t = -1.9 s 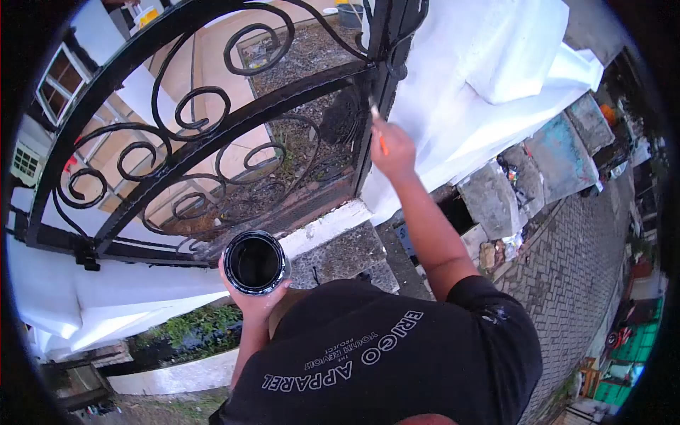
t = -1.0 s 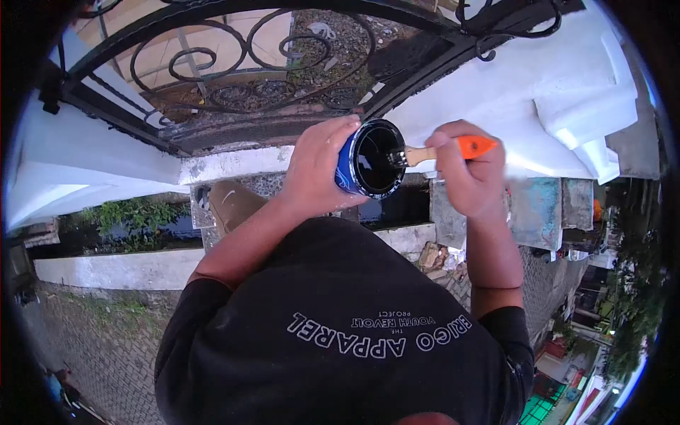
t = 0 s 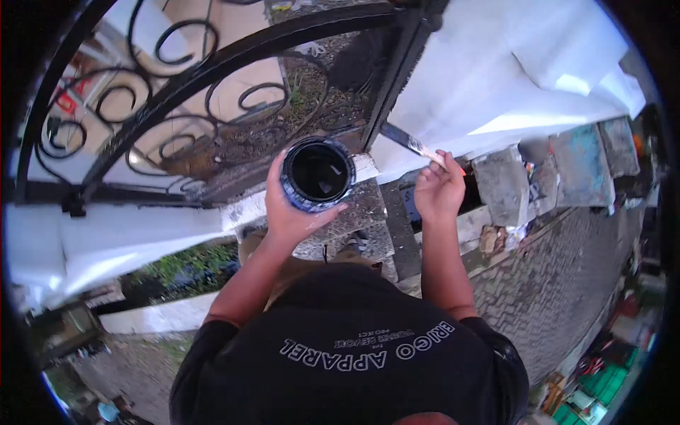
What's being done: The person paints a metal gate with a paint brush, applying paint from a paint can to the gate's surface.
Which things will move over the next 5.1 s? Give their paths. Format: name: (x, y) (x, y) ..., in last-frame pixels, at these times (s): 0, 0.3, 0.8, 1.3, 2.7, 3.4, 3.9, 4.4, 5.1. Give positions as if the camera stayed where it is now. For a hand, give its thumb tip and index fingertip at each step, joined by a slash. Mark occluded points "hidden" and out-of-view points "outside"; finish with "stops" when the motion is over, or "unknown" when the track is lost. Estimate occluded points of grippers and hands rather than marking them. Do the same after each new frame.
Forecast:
blue can of black paint: (317, 174) (282, 183) (253, 199) hidden (244, 209) (247, 214) (240, 219) (223, 205) (221, 197)
paint brush with orange handle: (420, 149) (408, 114) (390, 103) (392, 105) (382, 94) (394, 103) (396, 105) (381, 118) (356, 117)
left hand: (343, 209)/(290, 153) (309, 216)/(251, 161) (282, 227)/(221, 186) unknown
right hand: (452, 154)/(440, 152) (415, 117)/(411, 112) (389, 112)/(390, 108) (390, 112)/(392, 107) (380, 104)/(382, 99) (390, 110)/(393, 103) (400, 107)/(399, 101) (377, 122)/(381, 114) (356, 123)/(359, 115)

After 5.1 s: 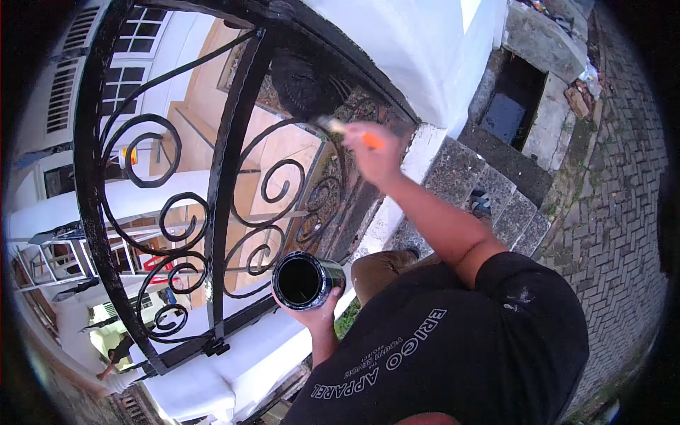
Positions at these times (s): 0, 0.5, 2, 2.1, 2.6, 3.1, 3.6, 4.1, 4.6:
blue can of black paint: (303, 280) (305, 283) (323, 279) (325, 279) (325, 282) (324, 287) (326, 288) (324, 288) (314, 283)
paint brush with orange handle: (346, 131) (382, 105) (328, 70) (329, 82) (331, 72) (319, 80) (320, 66) (317, 73) (329, 101)
left hand: (339, 289)/(273, 279) (340, 293)/(275, 279) (363, 286)/(294, 279) (363, 285)/(296, 279) (365, 286)/(296, 281) (362, 290)/(294, 285) (365, 292)/(299, 288) (358, 290)/(301, 289) (348, 286)/(291, 286)
right hand: (351, 134)/(347, 126) (383, 109)/(379, 102) (331, 81)/(328, 71) (340, 94)/(336, 86) (336, 77)/(329, 70) (328, 97)/(318, 87) (323, 73)/(318, 63) (319, 76)/(316, 71) (328, 99)/(321, 95)

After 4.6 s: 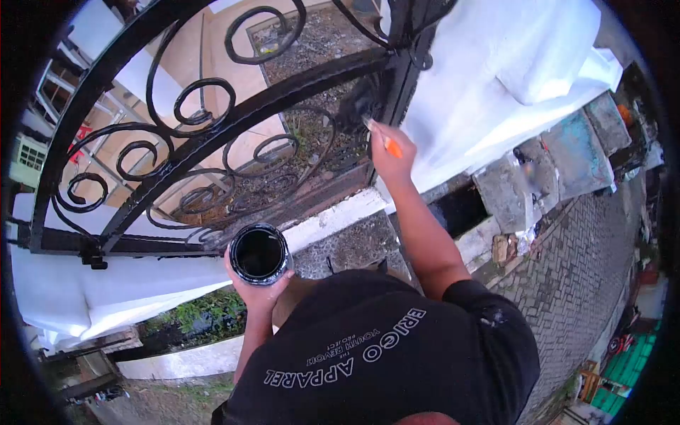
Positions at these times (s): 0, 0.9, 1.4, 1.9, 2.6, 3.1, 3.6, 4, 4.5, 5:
blue can of black paint: (258, 254) (279, 275) (314, 249) (335, 239) (320, 224) (320, 222) (262, 251) (260, 239) (268, 247) (266, 250)
paint brush with orange handle: (377, 132) (398, 108) (400, 142) (368, 234) (402, 189) (424, 155) (392, 122) (391, 124) (386, 134) (395, 138)
left hand: (290, 273)/(230, 244) (312, 294)/(248, 268) (338, 273)/(280, 237) (349, 259)/(303, 226) (336, 245)/(289, 213) (347, 247)/(286, 209) (289, 274)/(232, 240) (289, 266)/(231, 225) (298, 273)/(238, 231) (296, 276)/(235, 235)
right hand: (378, 130)/(377, 124) (396, 114)/(389, 104) (414, 130)/(409, 131) (358, 233)/(362, 231) (405, 173)/(405, 176) (441, 150)/(432, 146) (401, 123)/(396, 121) (402, 126)/(398, 123) (392, 130)/(390, 128) (391, 134)/(392, 132)

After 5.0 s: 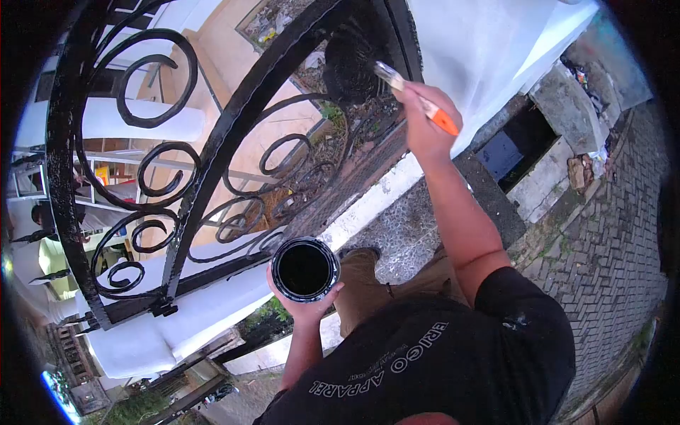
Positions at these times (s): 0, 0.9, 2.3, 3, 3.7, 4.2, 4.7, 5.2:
blue can of black paint: (305, 269) (307, 273) (362, 243) (375, 243) (340, 245) (314, 267) stops
paint brush with orange handle: (411, 95) (370, 105) (452, 155) (430, 223) (440, 100) (420, 113) (371, 137) (375, 111)
left hand: (342, 289)/(269, 261) (344, 291)/(272, 268) (388, 264)/(324, 235) (397, 257)/(339, 241) (374, 262)/(304, 236) (347, 286)/(284, 259) stops
right hand: (404, 92)/(404, 88) (375, 104)/(377, 98) (461, 141)/(457, 137) (424, 214)/(427, 209) (445, 91)/(442, 92) (410, 109)/(410, 106) (367, 136)/(366, 132) (377, 110)/(375, 104)

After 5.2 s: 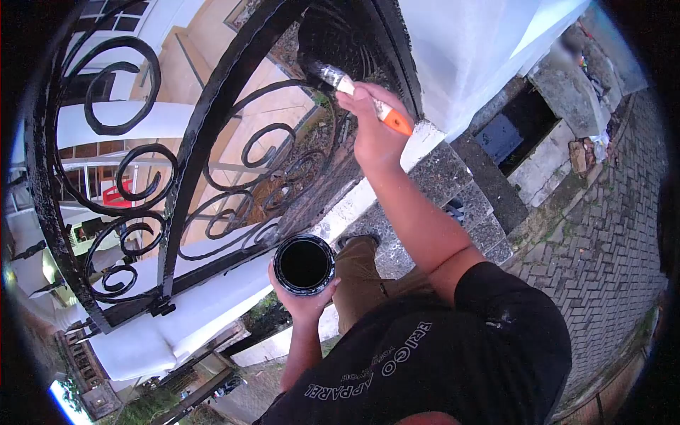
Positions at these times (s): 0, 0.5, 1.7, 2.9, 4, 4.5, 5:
blue can of black paint: (305, 265) (300, 261) (303, 255) (307, 257) (307, 254) (306, 267) (321, 308)
paint brush with orange handle: (356, 93) (356, 107) (394, 97) (398, 105) (407, 89) (418, 101) (421, 109)
left hand: (339, 281)/(272, 258) (336, 280)/(267, 254) (339, 275)/(270, 248) (346, 275)/(273, 244) (348, 275)/(268, 244) (350, 281)/(266, 257) (362, 314)/(285, 309)
right hand: (358, 92)/(357, 86) (355, 111)/(356, 106) (390, 96)/(390, 92) (397, 103)/(395, 102) (400, 87)/(405, 81) (413, 98)/(415, 92) (417, 110)/(416, 103)

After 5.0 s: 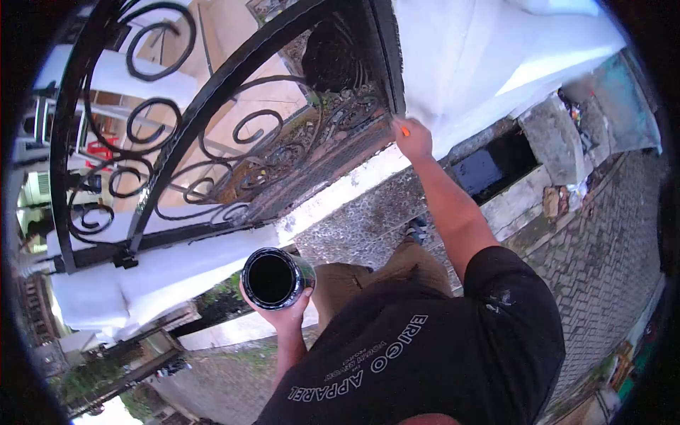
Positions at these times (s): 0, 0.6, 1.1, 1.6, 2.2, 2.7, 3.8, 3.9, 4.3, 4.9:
blue can of black paint: (274, 278) (249, 296) (245, 298) (260, 297) (279, 275) (241, 262) (221, 284) (222, 286) stops
paint brush with orange handle: (399, 124) (430, 204) (267, 343) (258, 313) (313, 235) (348, 149) (266, 116) (326, 92) (324, 128) (284, 112)
left hand: (310, 291)/(241, 274) (275, 316)/(230, 285) (268, 312)/(218, 288) (286, 298)/(230, 299) (309, 277)/(246, 280) (273, 280)/(214, 256) (248, 293)/(201, 277) (248, 295)/(201, 280) (247, 298)/(200, 283) (250, 297)/(208, 282)
right hand: (396, 124)/(396, 119) (444, 205)/(439, 199) (285, 363)/(273, 357) (254, 313)/(254, 306) (302, 232)/(309, 226) (367, 144)/(357, 146) (264, 119)/(263, 110) (322, 93)/(326, 87) (326, 131)/(322, 127) (285, 121)/(279, 116)

